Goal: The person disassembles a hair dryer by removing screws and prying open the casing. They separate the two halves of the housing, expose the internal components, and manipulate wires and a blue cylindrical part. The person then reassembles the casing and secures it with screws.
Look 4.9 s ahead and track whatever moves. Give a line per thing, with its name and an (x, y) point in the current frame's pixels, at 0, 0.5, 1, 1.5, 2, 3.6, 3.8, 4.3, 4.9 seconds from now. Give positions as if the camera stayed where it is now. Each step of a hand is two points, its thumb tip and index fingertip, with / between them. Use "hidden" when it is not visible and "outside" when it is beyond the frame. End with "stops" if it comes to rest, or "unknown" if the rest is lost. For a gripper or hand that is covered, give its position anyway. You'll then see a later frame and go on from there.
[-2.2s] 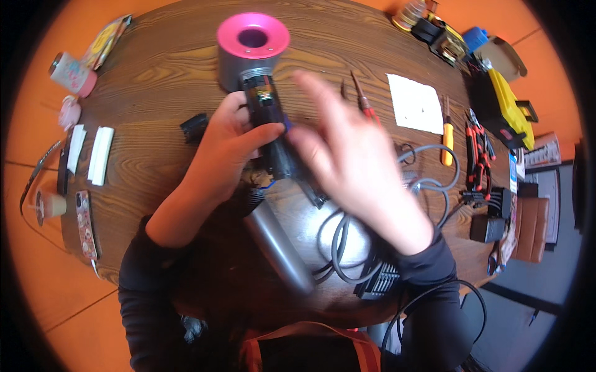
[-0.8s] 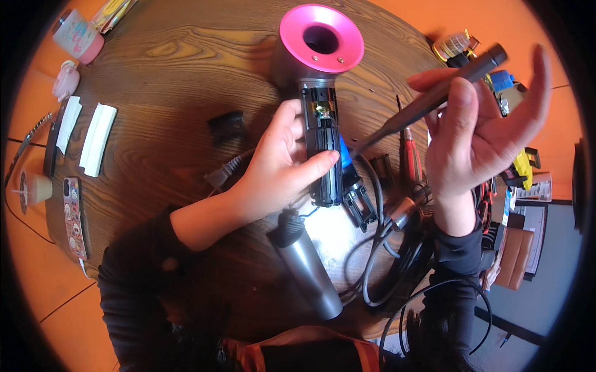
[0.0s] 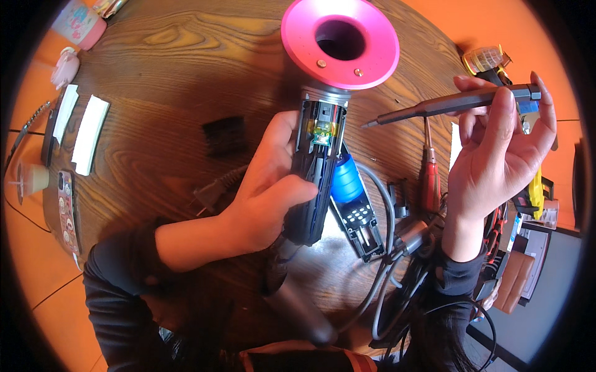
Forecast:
grey and pink hair dryer body: (328, 91) (327, 94) (323, 93) (337, 92) (380, 105) (412, 110) (416, 117) (416, 123) (450, 84)
dark grey precision screwdriver: (454, 104) (452, 109) (449, 108) (423, 151) hidden hidden hidden hidden hidden
blue cylindrical motor: (345, 179) (345, 179) (345, 179) (345, 179) hidden (320, 121) (322, 127) (321, 130) (291, 111)
left hand: (323, 181)/(327, 116) (335, 170)/(321, 120) (333, 168)/(321, 121) (344, 184)/(328, 126) (351, 207)/(342, 152) (323, 196)/(316, 155) (332, 198)/(331, 167) (339, 205)/(325, 178) (362, 224)/(328, 188)
right hand: (508, 99)/(524, 69) (505, 109)/(533, 81) (506, 105)/(532, 78) (424, 95)/(432, 53) (414, 143)/(418, 106) (523, 169)/(483, 75) (514, 183)/(483, 80) (514, 207)/(500, 66) (520, 88)/(467, 50)

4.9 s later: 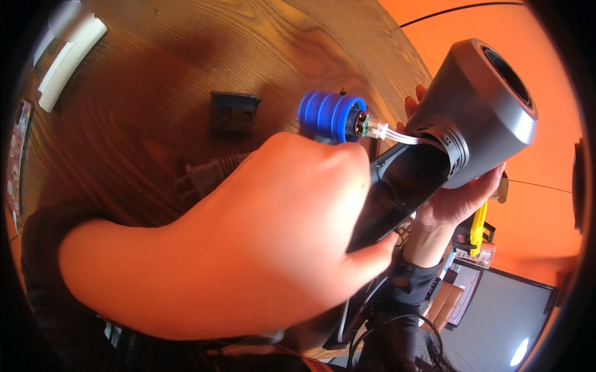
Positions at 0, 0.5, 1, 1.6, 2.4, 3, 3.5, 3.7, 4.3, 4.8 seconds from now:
grey and pink hair dryer body: (452, 139) (438, 127) (439, 129) (425, 179) (419, 192) (410, 169) (402, 149) (397, 146) (412, 174) (402, 168)
blue cylindrical motor: (331, 116) (328, 117) (314, 120) (342, 134) (337, 140) (329, 132) (314, 129) (308, 127) (322, 145) (323, 143)
left hand: (372, 233)/(353, 197) (403, 243)/(364, 236) (387, 246)/(349, 208) (293, 193)/(306, 178) (286, 203)/(303, 176) (293, 218)/(303, 176) (300, 213)/(310, 161) (301, 210)/(308, 160) (296, 215)/(297, 189) (287, 164)/(341, 129)
right hand: (497, 156)/(461, 111) (487, 136)/(446, 101) (486, 137)/(443, 99) (466, 154)/(448, 110) (457, 158)/(439, 128) (445, 152)/(427, 132) (434, 139)/(417, 127) (433, 133)/(417, 120) (429, 150)/(424, 116) (428, 143)/(421, 110)

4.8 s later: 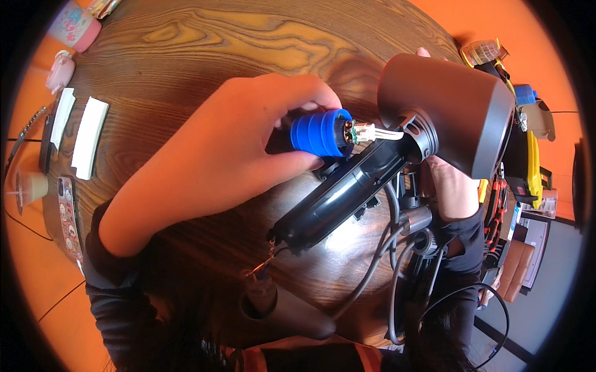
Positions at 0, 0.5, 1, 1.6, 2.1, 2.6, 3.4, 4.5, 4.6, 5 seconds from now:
grey and pink hair dryer body: (424, 130) (420, 115) (435, 101) (418, 108) (411, 116) (416, 114) (421, 120) (442, 186) stops
blue cylindrical motor: (321, 132) (341, 129) (366, 167) (338, 158) (325, 171) (327, 161) (329, 183) (331, 255) stops
left hand: (296, 162)/(335, 113) (315, 173)/(344, 92) (332, 182)/(390, 121) (320, 109)/(316, 115) (324, 189)/(323, 181) (323, 180)/(317, 157) (336, 204)/(318, 174) (329, 256)/(332, 205) (328, 259)/(326, 209) (332, 260)/(334, 207)
right hand: (442, 94)/(422, 61) (446, 91)/(426, 59) (456, 98)/(438, 67) (455, 94)/(436, 64) (461, 93)/(443, 65) (462, 89)/(446, 64) (469, 90)/(455, 67) (480, 87)/(475, 76) stops

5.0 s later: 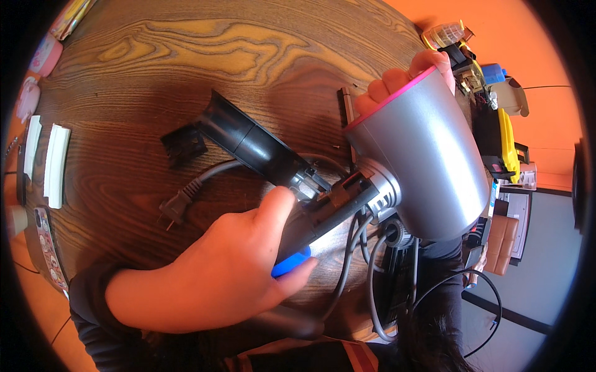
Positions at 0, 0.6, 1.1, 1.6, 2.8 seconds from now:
grey and pink hair dryer body: (400, 175) (399, 183) (403, 191) (406, 188) (395, 117)
blue cylindrical motor: (292, 262) (292, 265) (281, 264) (286, 264) (275, 216)
left hand: (296, 265)/(289, 211) (292, 262)/(286, 214) (280, 268)/(283, 218) (296, 264)/(293, 221) (305, 248)/(306, 203)
right hand: (441, 67)/(435, 57) (448, 66)/(461, 82) (446, 64)/(439, 100) (457, 64)/(445, 88) (454, 73)/(406, 46)

